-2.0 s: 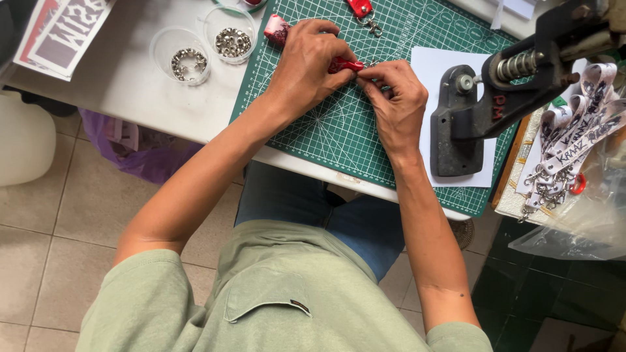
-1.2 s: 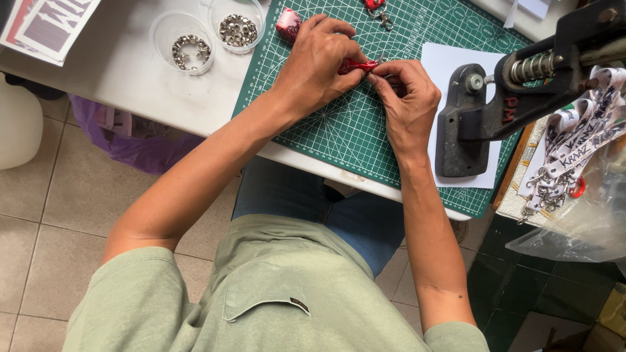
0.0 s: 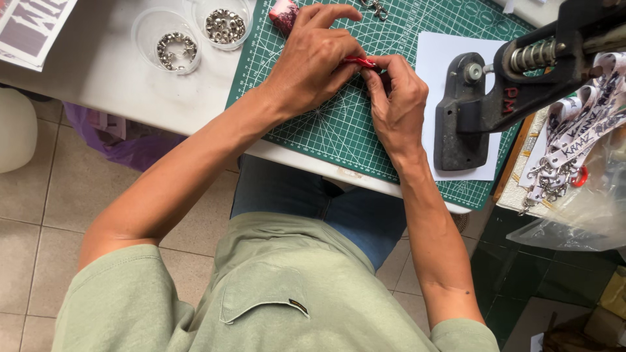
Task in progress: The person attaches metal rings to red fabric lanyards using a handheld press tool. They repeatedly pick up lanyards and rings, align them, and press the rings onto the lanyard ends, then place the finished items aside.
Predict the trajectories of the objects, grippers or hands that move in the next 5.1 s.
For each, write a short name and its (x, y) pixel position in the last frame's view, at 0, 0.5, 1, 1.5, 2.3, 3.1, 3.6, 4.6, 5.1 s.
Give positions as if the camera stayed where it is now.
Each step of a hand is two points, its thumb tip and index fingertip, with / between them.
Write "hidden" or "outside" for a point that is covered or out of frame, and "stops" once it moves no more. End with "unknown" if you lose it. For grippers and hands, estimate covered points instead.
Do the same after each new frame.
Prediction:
short red printed lanyard with metal clasp: (352, 60) (343, 59) (342, 60) (330, 60) (324, 53) (272, 25) (328, 45) outside outside
left hand: (357, 62)/(356, 56) (358, 65)/(356, 54) (355, 67)/(354, 57) (346, 74)/(344, 63) (330, 67)/(331, 50) (273, 27)/(274, 15) (307, 53)/(308, 36) outside unknown
right hand: (364, 68)/(368, 63) (364, 66)/(366, 57) (361, 70)/(362, 62) (350, 73)/(351, 65) (339, 66)/(338, 54) (290, 30)/(297, 5) (326, 51)/(323, 35) (379, 39)/(382, 18) (377, 43)/(381, 21)

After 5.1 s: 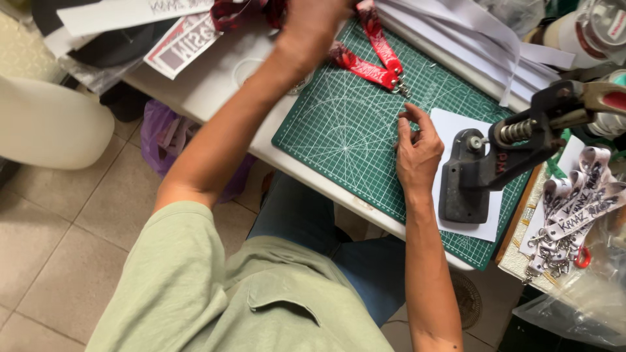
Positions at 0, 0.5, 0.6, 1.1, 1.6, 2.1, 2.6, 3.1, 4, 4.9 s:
short red printed lanyard with metal clasp: hidden hidden (378, 25) (372, 107) (348, 112) (354, 113) (354, 113) (354, 113) (364, 132) (369, 132)
right hand: (401, 120)/(406, 105) (395, 120)/(398, 107) (397, 119)/(396, 106) (388, 132)/(387, 124) (381, 133)/(382, 124) (393, 127)/(395, 119) (387, 131)/(388, 123) (388, 132)/(388, 122) (392, 131)/(391, 125) (378, 142)/(379, 138)

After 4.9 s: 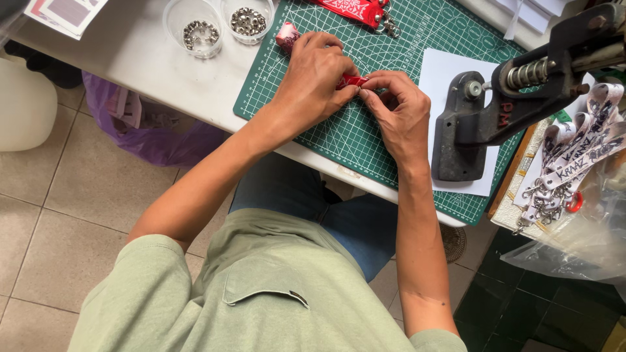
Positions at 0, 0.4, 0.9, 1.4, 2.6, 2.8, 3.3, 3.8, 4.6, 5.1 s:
short red printed lanyard with metal clasp: (350, 80) (349, 85) (346, 84) (349, 86) (319, 78) (316, 79) (316, 79) (316, 79) (350, 84) (354, 83)
left hand: (355, 89)/(352, 75) (353, 89)/(353, 78) (353, 91)/(353, 78) (354, 90)/(352, 81) (250, 2)/outside (241, 14)/(238, 9) (243, 5)/outside (382, 92)/(380, 83) (360, 98)/(360, 70) (360, 91)/(357, 76)
right hand: (361, 91)/(363, 86) (361, 91)/(364, 89) (361, 89)/(370, 81) (362, 89)/(368, 83) (362, 86)/(366, 80) (383, 74)/(386, 67) (391, 70)/(390, 63) (391, 83)/(385, 79) (381, 82)/(380, 75) (363, 92)/(366, 85)

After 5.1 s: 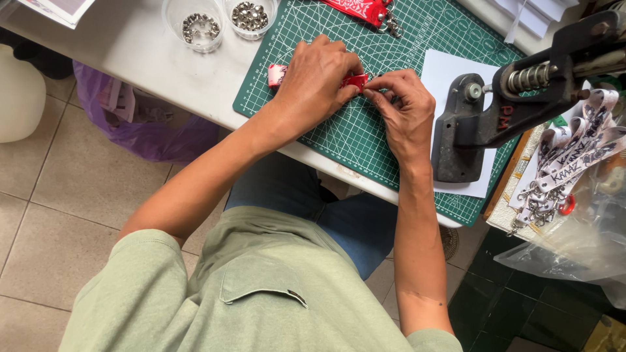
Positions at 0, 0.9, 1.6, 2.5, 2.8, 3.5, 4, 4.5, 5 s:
short red printed lanyard with metal clasp: (353, 82) (357, 84) (353, 80) (349, 84) (360, 80) (333, 68) (328, 71) (326, 76) outside
left hand: (359, 90)/(356, 75) (361, 88)/(360, 80) (357, 86)/(356, 78) (341, 90)/(342, 81) (355, 86)/(355, 75) outside (451, 301)/(467, 310) (362, 160)/(331, 134) (370, 166)/(334, 134)
right hand: (362, 91)/(365, 84) (365, 90)/(371, 79) (364, 88)/(368, 79) (348, 90)/(351, 83) (362, 86)/(366, 80) (373, 83)/(379, 82) (371, 84)/(378, 82) (367, 91)/(371, 85) outside

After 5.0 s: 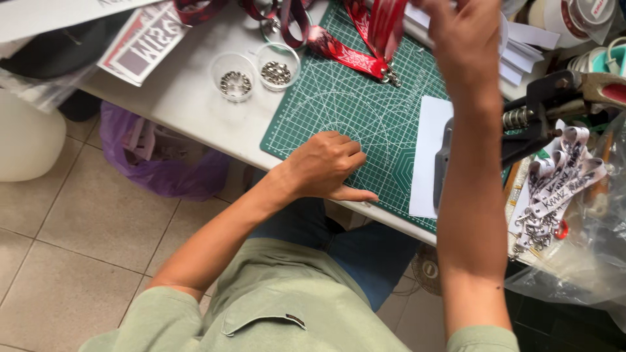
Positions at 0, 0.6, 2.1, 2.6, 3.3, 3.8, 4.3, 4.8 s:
short red printed lanyard with metal clasp: (387, 25) (358, 45) stops
short red printed lanyard with metal clasp: hidden hidden hidden hidden (354, 43) (297, 110) (296, 93) (358, 100)
right hand: outside/(421, 11) (395, 51)/(394, 48) (303, 96)/(311, 102) (313, 83)/(316, 87) (371, 78)/(359, 77) (310, 108)/(308, 105) (306, 99)/(301, 82) (397, 72)/(396, 65)

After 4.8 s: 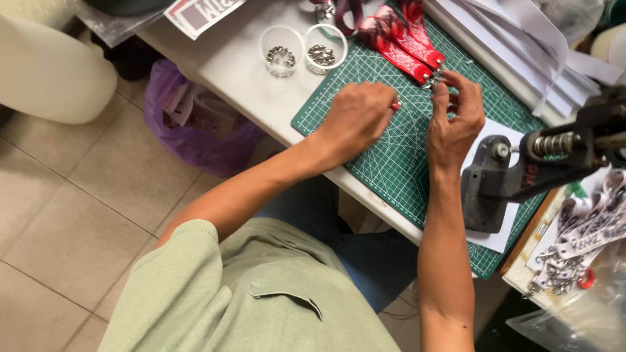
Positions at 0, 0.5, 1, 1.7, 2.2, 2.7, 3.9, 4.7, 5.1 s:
short red printed lanyard with metal clasp: (394, 106) (411, 128) (407, 125) (402, 122) (374, 113) (372, 115) (374, 119) (370, 122) (376, 123)
left hand: (394, 108)/(391, 107) (411, 132)/(411, 119) (414, 140)/(416, 125) (404, 126)/(401, 121) (377, 116)/(377, 106) (374, 119)/(376, 110) (376, 125)/(377, 117) (374, 131)/(375, 120) (374, 129)/(375, 121)
right hand: (440, 84)/(440, 78) (385, 76)/(388, 63) (313, 68)/(317, 68) (431, 93)/(435, 94) (392, 127)/(388, 119) (380, 127)/(379, 123) (380, 129)/(384, 129) (373, 131)/(375, 111) (374, 129)/(380, 120)

